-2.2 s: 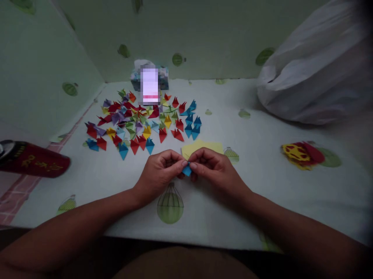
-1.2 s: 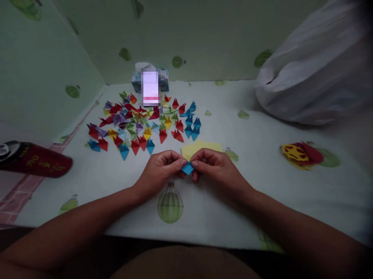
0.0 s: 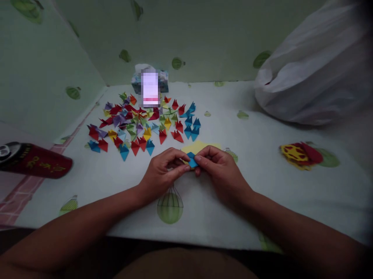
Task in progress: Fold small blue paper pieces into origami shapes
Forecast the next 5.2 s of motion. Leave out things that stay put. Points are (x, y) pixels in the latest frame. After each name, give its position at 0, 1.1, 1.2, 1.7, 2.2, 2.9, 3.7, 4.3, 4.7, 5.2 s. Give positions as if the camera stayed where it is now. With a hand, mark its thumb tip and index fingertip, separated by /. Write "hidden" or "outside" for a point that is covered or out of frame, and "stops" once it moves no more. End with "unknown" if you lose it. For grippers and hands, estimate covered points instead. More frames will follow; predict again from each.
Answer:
left hand: (191, 167)/(189, 162) (187, 160)/(184, 163) (188, 160)/(184, 163) (187, 160)/(181, 161) (188, 162)/(186, 157) (188, 162)/(181, 164) (188, 164)/(180, 166) (185, 156)/(183, 152) (189, 163)/(181, 162) (187, 162)/(177, 158)
right hand: (193, 156)/(197, 161) (188, 159)/(195, 167) (188, 161)/(194, 168) (186, 164)/(192, 167) (187, 165)/(193, 166) stops

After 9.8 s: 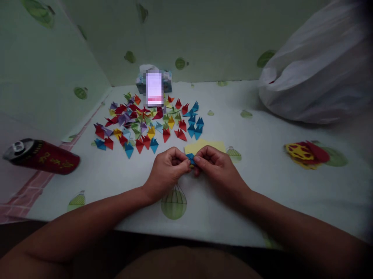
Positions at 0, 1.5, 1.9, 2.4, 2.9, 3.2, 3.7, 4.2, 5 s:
left hand: (193, 162)/(187, 163) (193, 161)/(189, 156) (190, 154)/(188, 155) (192, 158)/(186, 148) (191, 156)/(187, 159) (192, 157)/(185, 161) (193, 159)/(186, 163) stops
right hand: (190, 159)/(198, 162) (194, 162)/(195, 160) (193, 163)/(195, 161) (192, 158)/(196, 163) (194, 156)/(196, 158) (194, 157)/(196, 158) (194, 158)/(196, 158) (194, 159)/(196, 159) (199, 152)/(202, 161)

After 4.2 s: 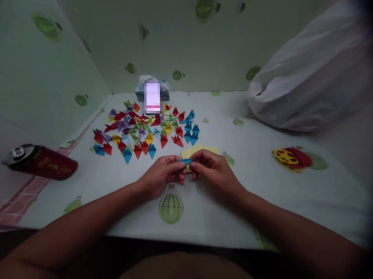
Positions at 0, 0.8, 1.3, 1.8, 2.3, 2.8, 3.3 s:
right hand: (190, 163)/(192, 164) (195, 157)/(197, 166) (192, 157)/(194, 171) (190, 163)/(194, 169) (190, 161)/(193, 170) (192, 163)/(194, 171) (190, 164)/(194, 173)

